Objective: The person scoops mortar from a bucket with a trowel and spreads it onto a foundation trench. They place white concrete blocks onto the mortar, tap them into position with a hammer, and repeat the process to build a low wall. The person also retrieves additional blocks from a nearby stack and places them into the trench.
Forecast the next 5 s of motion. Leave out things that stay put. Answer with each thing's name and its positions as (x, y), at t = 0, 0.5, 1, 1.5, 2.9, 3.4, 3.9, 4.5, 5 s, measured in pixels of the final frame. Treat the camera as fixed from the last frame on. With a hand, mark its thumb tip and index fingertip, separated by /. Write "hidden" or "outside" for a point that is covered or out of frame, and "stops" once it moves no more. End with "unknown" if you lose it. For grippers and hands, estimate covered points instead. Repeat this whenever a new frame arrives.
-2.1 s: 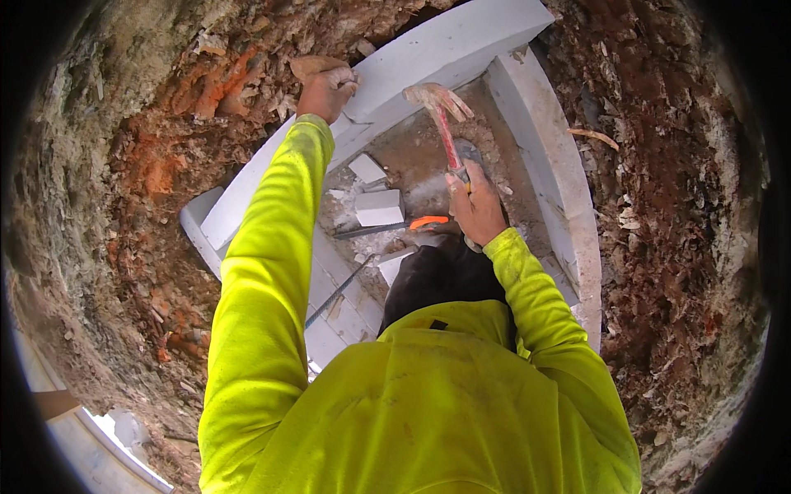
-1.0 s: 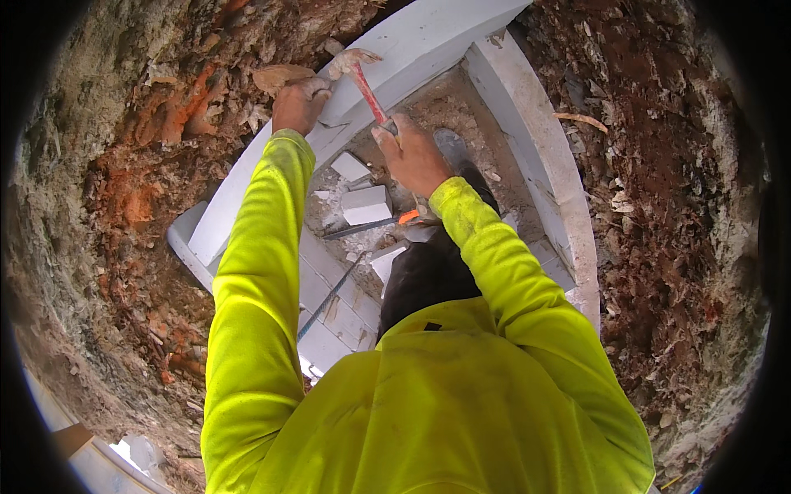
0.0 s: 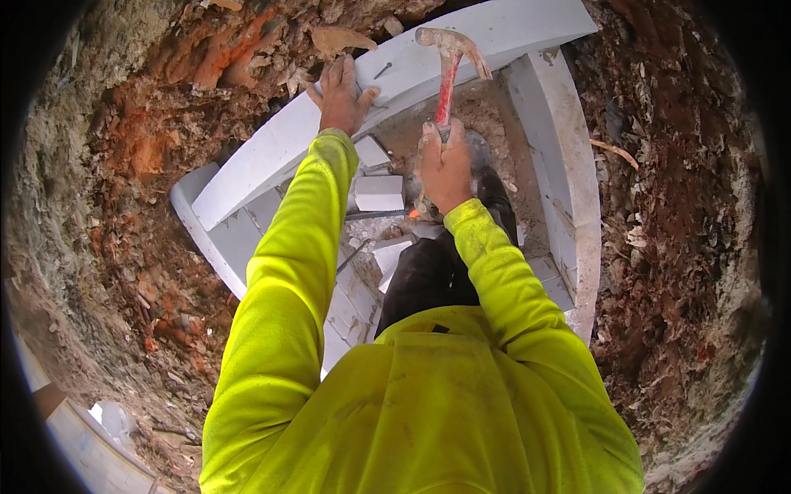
red-shafted claw hammer: (444, 105) (440, 102) (421, 105) (408, 109) (467, 45) (515, 59) stops
left hand: (376, 92)/(348, 57) (376, 91)/(350, 57) (377, 90)/(347, 56) (376, 100)/(326, 80) (357, 113)/(316, 88) (350, 120)/(309, 87) (304, 116)/(287, 112) (290, 77)/(258, 58) (299, 79)/(265, 58)
right hand: (422, 130)/(434, 124) (423, 128)/(436, 124) (412, 133)/(425, 126) (408, 138)/(423, 130) (476, 57)/(465, 38) (531, 195)/(540, 183) (519, 108)/(545, 104) (568, 245)/(586, 252) (556, 192)/(577, 194)

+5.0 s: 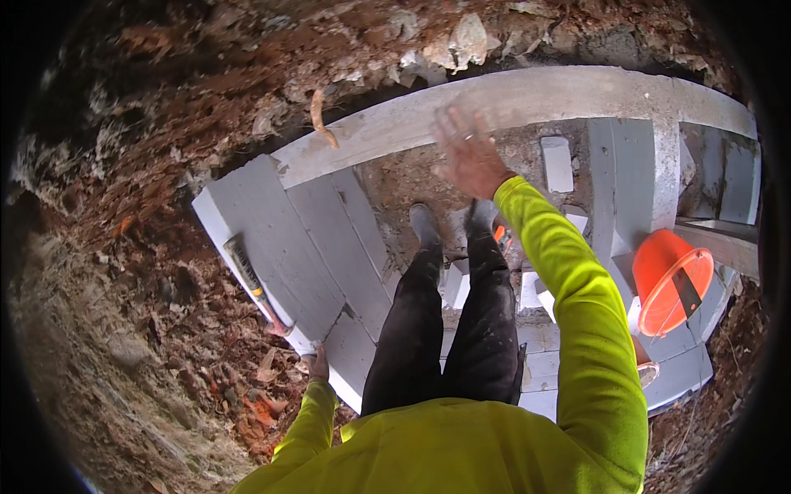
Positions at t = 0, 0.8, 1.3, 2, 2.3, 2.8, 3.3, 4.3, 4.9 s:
pale orange mortar bucket: (644, 364) (644, 364) (644, 364) (644, 364) (644, 364) (627, 377) (598, 416) (381, 308) (382, 325)
wooden-handled trowel: (609, 397) (609, 397) (609, 397) (609, 397) (616, 380) (610, 387) (580, 404) (355, 230) (293, 180)
left hand: (319, 343)/(302, 351) (345, 350)/(317, 358) (344, 342)/(316, 351) (382, 246)/(375, 223) (409, 282)/(406, 260) (617, 370)/(618, 351) (592, 396)/(594, 392) (342, 321)/(356, 308) (347, 349)/(358, 355)
right hand: (444, 152)/(451, 110) (327, 175)/(315, 144) (368, 250)/(358, 226) (555, 381)/(564, 377) (603, 398)/(612, 398) (599, 400)/(605, 399) (566, 421)/(577, 415) (399, 273)/(397, 248) (322, 214)/(324, 190)

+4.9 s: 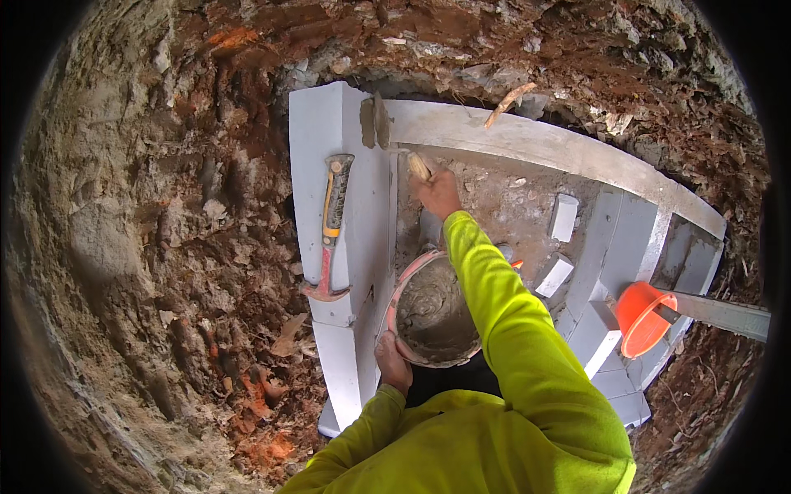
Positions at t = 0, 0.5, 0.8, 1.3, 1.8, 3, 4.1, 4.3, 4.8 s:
pale orange mortar bucket: (436, 309) (434, 313) (434, 313) (431, 311) (436, 307) (490, 281) (435, 291) (435, 294) (435, 282)
wooden-handled trowel: (388, 136) (375, 170) (362, 172) (375, 144) (400, 144) (483, 296) (532, 164) (474, 160) (530, 193)
left hand: (383, 331)/(396, 339) (385, 336)/(397, 338) (384, 336)/(396, 346) (384, 337)/(397, 343) (385, 335)/(398, 333) (434, 282)/(441, 295) (376, 308)/(390, 308) (376, 311)/(392, 318) (377, 300)/(391, 302)
right hand: (409, 180)/(416, 159) (400, 210)/(407, 179) (390, 209)/(397, 179) (395, 197)/(404, 171) (424, 196)/(420, 167) (515, 299)/(517, 293) (529, 207)/(539, 187) (476, 214)/(484, 198) (541, 241)/(542, 213)

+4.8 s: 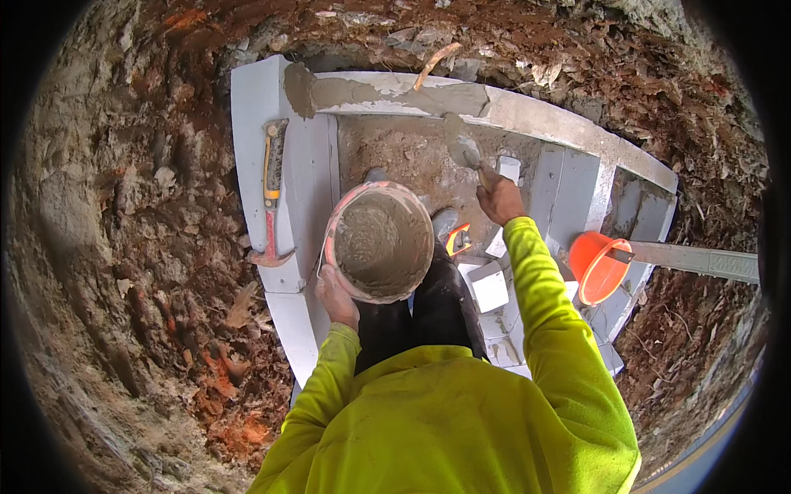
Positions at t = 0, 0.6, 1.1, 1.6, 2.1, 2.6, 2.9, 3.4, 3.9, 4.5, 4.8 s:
pale orange mortar bucket: (379, 241) (416, 232) (378, 235) (379, 252) (384, 251) (374, 258) (377, 255) (386, 257) (405, 251) (466, 222) (446, 205)
wooden-handled trowel: (465, 148) (406, 258) (408, 126) (427, 116) (505, 130) (353, 116) (394, 117) (459, 114) (535, 151) (442, 255) (509, 205)
left hand: (324, 263)/(339, 264) (351, 242)/(360, 257) (320, 257)/(334, 249) (324, 275)/(337, 274) (326, 274)/(341, 273) (325, 284)/(341, 286) (322, 284)/(337, 291) (330, 282)/(342, 278) (348, 268)/(360, 265) (432, 226)/(431, 239) (383, 212)/(392, 213)
right hand: (480, 192)/(479, 166) (441, 260)/(431, 251) (434, 169)/(438, 144) (440, 164)/(436, 129) (498, 167)/(508, 143) (359, 152)/(361, 125) (399, 173)/(397, 151) (456, 162)/(457, 136) (530, 187)/(538, 165) (471, 257)/(457, 247) (534, 236)/(519, 223)

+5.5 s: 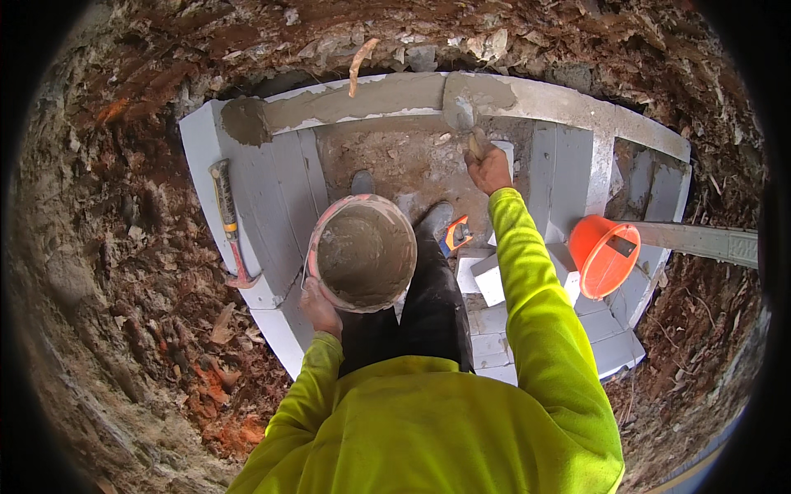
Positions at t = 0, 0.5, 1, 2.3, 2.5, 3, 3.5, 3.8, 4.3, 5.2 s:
pale orange mortar bucket: (361, 253) (346, 267) (351, 261) (569, 372) (575, 379) (567, 353) (567, 348) (562, 339) hidden hidden
wooden-handled trowel: (463, 117) (291, 121) (394, 138) (588, 395) (588, 395) (588, 395) (588, 395) (588, 395) hidden hidden
left hand: (307, 278)/(321, 275) (306, 298)/(322, 300) (303, 295)/(318, 293) (567, 349)/(554, 361) (578, 364)/(561, 372) (514, 284)/(504, 273) (321, 212)/(310, 215) (365, 238)/(355, 226) unknown
right hand: (466, 154)/(474, 137) (311, 167)/(314, 144) (415, 186)/(414, 164) (550, 381)/(560, 378) (567, 385)/(570, 384) (574, 385)/(573, 382) (575, 367)/(573, 363) (566, 349)/(569, 352) (648, 362)/(655, 372) unknown

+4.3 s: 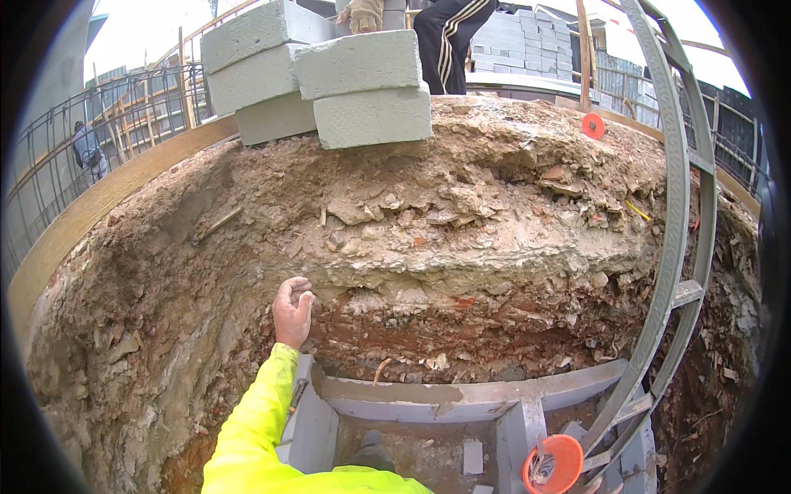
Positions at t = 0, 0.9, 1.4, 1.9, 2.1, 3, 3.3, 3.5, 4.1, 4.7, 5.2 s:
white concrete block: hidden (256, 1) (256, 1) outside (256, 2) outside (255, 0) (166, 33) (294, 88) (314, 197) (466, 412)
left hand: (309, 294)/(304, 282) (235, 69)/(226, 58) (289, 0)/outside outside outside outside outside outside (208, 215)/(222, 159) (203, 312)/(229, 266) (311, 400)/(340, 381)
right hand: (602, 477)/(624, 480) (373, 22)/outside outside outside outside outside outside outside (449, 144)/(454, 107) (491, 113)/(489, 103) (568, 377)/(572, 364)

